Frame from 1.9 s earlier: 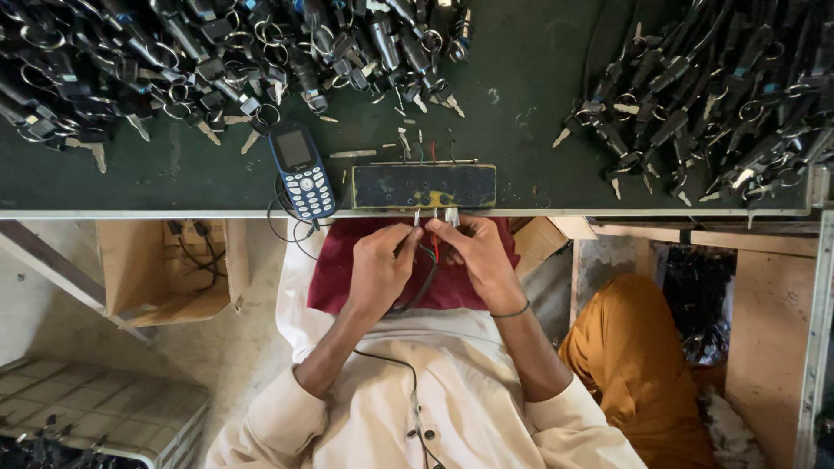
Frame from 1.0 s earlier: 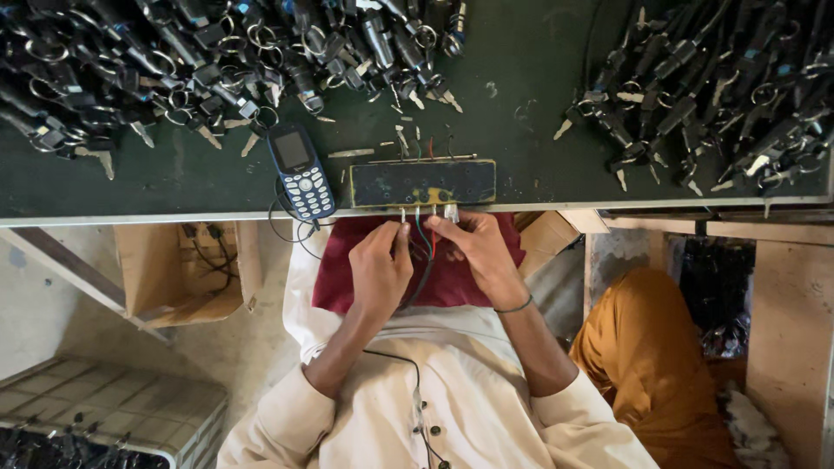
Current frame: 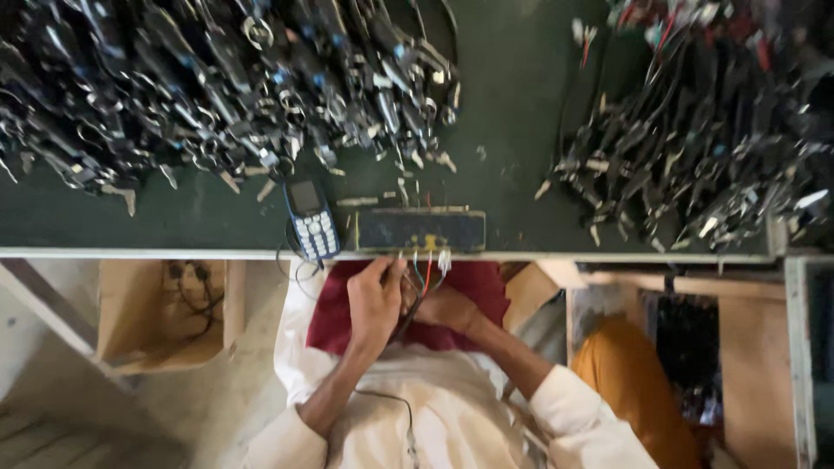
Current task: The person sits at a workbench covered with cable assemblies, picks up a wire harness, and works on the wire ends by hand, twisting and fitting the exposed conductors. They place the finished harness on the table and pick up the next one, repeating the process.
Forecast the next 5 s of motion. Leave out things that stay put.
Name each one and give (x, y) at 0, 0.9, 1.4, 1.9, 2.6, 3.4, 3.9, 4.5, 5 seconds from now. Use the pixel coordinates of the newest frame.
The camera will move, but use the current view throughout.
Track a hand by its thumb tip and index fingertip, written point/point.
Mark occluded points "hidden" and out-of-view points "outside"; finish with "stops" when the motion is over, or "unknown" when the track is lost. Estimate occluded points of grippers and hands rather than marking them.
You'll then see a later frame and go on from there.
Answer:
black ignition switch wire harness: (412, 310) (440, 323) (442, 326) (472, 304) (479, 311) (390, 291) (111, 114) outside outside
black ignition switch wire harness: hidden hidden hidden hidden hidden hidden hidden (657, 55) (504, 220)
left hand: (402, 262)/(404, 274) (428, 343)/(428, 318) (456, 354)/(437, 335) (507, 322)/(498, 292) (502, 335)/(503, 292) (502, 367)/(455, 272) (269, 76)/outside (424, 186)/(458, 135) (497, 218)/(503, 199)
right hand: (398, 305)/(391, 290) (468, 346)/(464, 320) (489, 345)/(473, 325) (650, 250)/(641, 246) (548, 297)/(543, 289) outside outside (638, 59)/(640, 69) (540, 243)/(518, 224)

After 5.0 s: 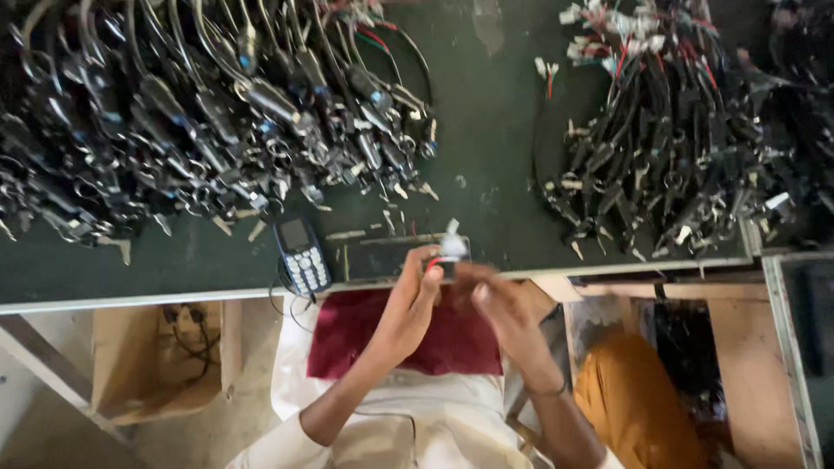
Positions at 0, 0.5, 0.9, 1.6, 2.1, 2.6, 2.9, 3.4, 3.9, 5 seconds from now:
black ignition switch wire harness: (443, 271) (422, 296) (416, 296) (409, 307) (412, 313) (414, 323) stops
left hand: (435, 270)/(442, 254) (411, 297)/(421, 291) (405, 292)/(411, 297) (420, 306)/(419, 301) (426, 316)/(427, 312) (418, 329)/(420, 323) (419, 331)/(422, 320) (423, 323)/(425, 322) (423, 323)/(427, 314) (413, 321)/(415, 317)
right hand: (473, 288)/(455, 273) (466, 296)/(455, 288) (453, 294)/(446, 278) (463, 297)/(446, 285) (432, 303)/(427, 287) (427, 311)/(432, 311) (424, 322)/(423, 305) (429, 306)/(435, 312) (436, 307)/(436, 310) (426, 324)/(421, 317)

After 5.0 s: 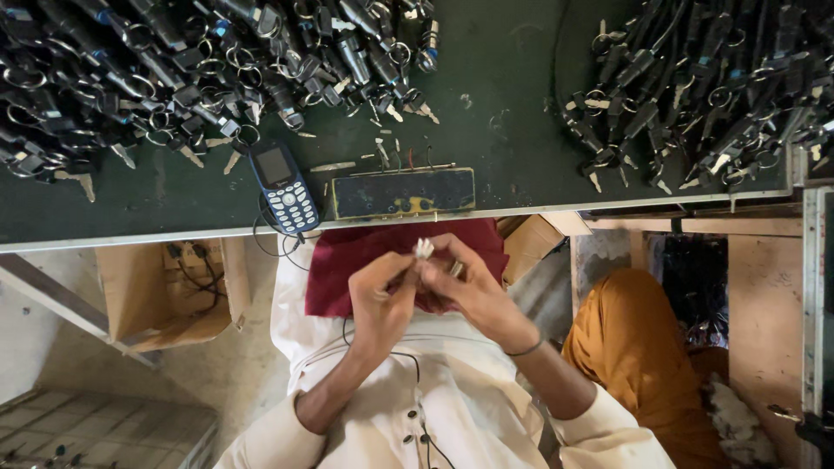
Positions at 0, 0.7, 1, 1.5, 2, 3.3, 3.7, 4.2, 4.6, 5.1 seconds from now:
black ignition switch wire harness: (420, 271) (417, 273) (419, 276) (419, 277) (415, 282) (415, 290) (413, 290) (413, 289) (411, 289) (406, 287)
left hand: (417, 266)/(420, 262) (420, 232)/(417, 238) (419, 231)/(413, 239) (420, 230)/(416, 233) (418, 225)/(414, 229) (397, 237)/(396, 242) (401, 233)/(399, 240) (400, 231)/(398, 239) (392, 237)/(390, 243) (388, 221)/(399, 231)
right hand: (431, 270)/(426, 262) (461, 238)/(448, 254) (461, 236)/(447, 252) (460, 236)/(448, 250) (431, 230)/(435, 252) (421, 227)/(418, 235) (422, 226)/(419, 238) (422, 227)/(419, 234) (421, 228)/(418, 232) (437, 283)/(416, 268)

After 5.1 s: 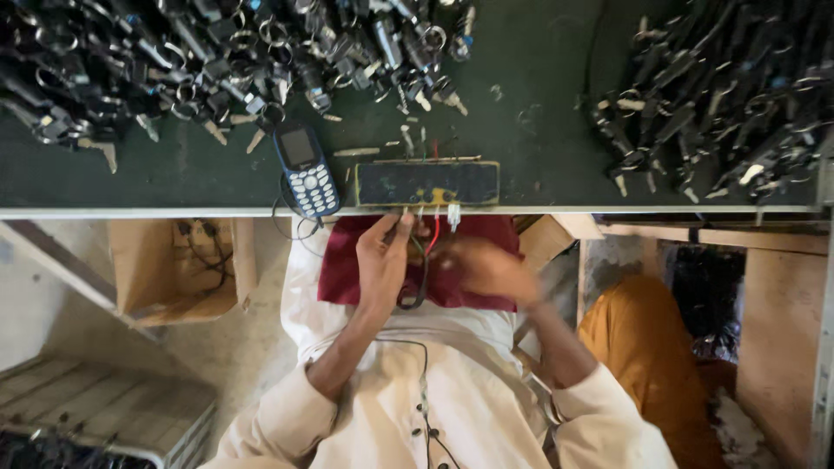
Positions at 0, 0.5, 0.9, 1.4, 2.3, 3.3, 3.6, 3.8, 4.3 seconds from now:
black ignition switch wire harness: (422, 280) (435, 267) (436, 271) (457, 273) (445, 277) (471, 293) (465, 139) hidden hidden
left hand: (409, 214)/(418, 224) (408, 210)/(424, 215) (364, 234)/(374, 222) (443, 292)/(448, 268) (452, 302)/(454, 267) (458, 346)/(482, 304) (411, 174)/(410, 95) unknown
right hand: (452, 279)/(432, 262) (442, 253)/(436, 236) (452, 288)/(446, 273) (491, 294)/(487, 278) (642, 230)/(628, 179) (524, 292)/(493, 232) (523, 272)/(510, 242) (466, 282)/(462, 258) (374, 299)/(365, 285)

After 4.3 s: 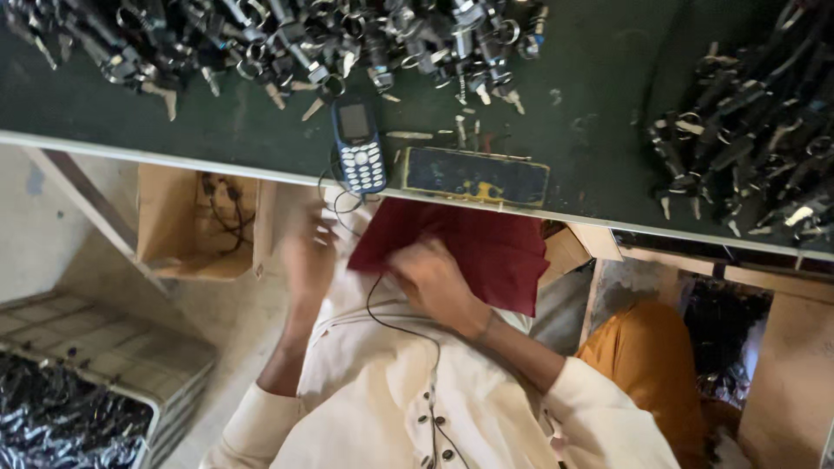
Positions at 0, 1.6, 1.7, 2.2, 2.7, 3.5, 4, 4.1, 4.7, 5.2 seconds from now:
black ignition switch wire harness: (661, 141) (661, 141) (661, 141) (758, 116) (469, 261) (469, 281) (464, 292) (462, 293) (454, 293) (459, 274)
maroon cloth: (450, 251) (435, 263) stops
left hand: (320, 224)/(320, 200) (417, 293)/(427, 271) (432, 300)/(443, 278) (472, 273)/(495, 235) (494, 230)/(503, 238) (480, 252)/(478, 252) (474, 263)/(480, 260) (473, 263)/(479, 260) (465, 260)/(469, 260) (463, 218)/(458, 229)
right hand: (401, 282)/(394, 268) (713, 68)/(699, 64) outside/(730, 6) outside/(789, 50) (477, 273)/(465, 255) (498, 244)/(485, 232) (485, 243)/(477, 245) (482, 245)/(476, 249) (486, 246)/(477, 250) (508, 245)/(500, 226)

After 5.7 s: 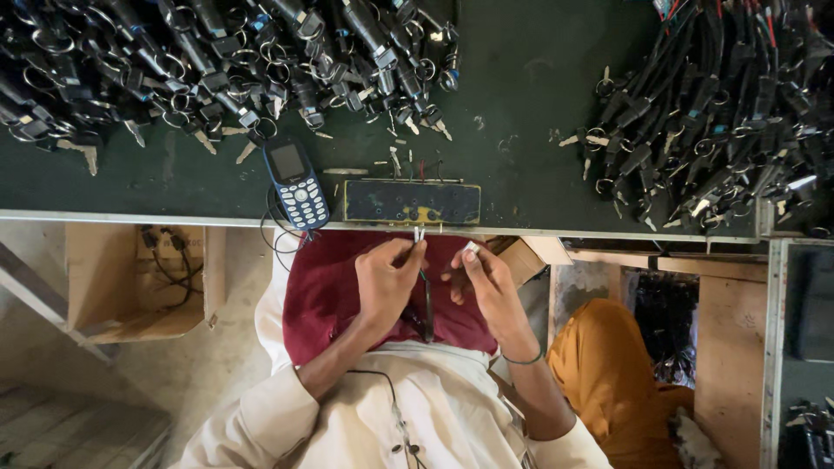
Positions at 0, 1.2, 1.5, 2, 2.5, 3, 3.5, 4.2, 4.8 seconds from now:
black ignition switch wire harness: (426, 297) (424, 297) (423, 298) (417, 300) (420, 301) (416, 296) (426, 283) (425, 272) (430, 275)
left hand: (421, 241)/(418, 254) (402, 244)/(399, 248) (402, 245)/(400, 247) (401, 238)/(398, 239) (392, 245)/(391, 240) (393, 229)/(388, 238) (425, 258)/(432, 273) (417, 224)/(428, 231) (419, 216)/(423, 225)
right hand: (470, 252)/(456, 266) (423, 235)/(419, 246) (424, 235)/(420, 247) (423, 236)/(418, 242) (422, 236)/(418, 241) (412, 259)/(415, 279) (432, 240)/(418, 250) (429, 298)/(402, 288) (478, 288)/(471, 279)

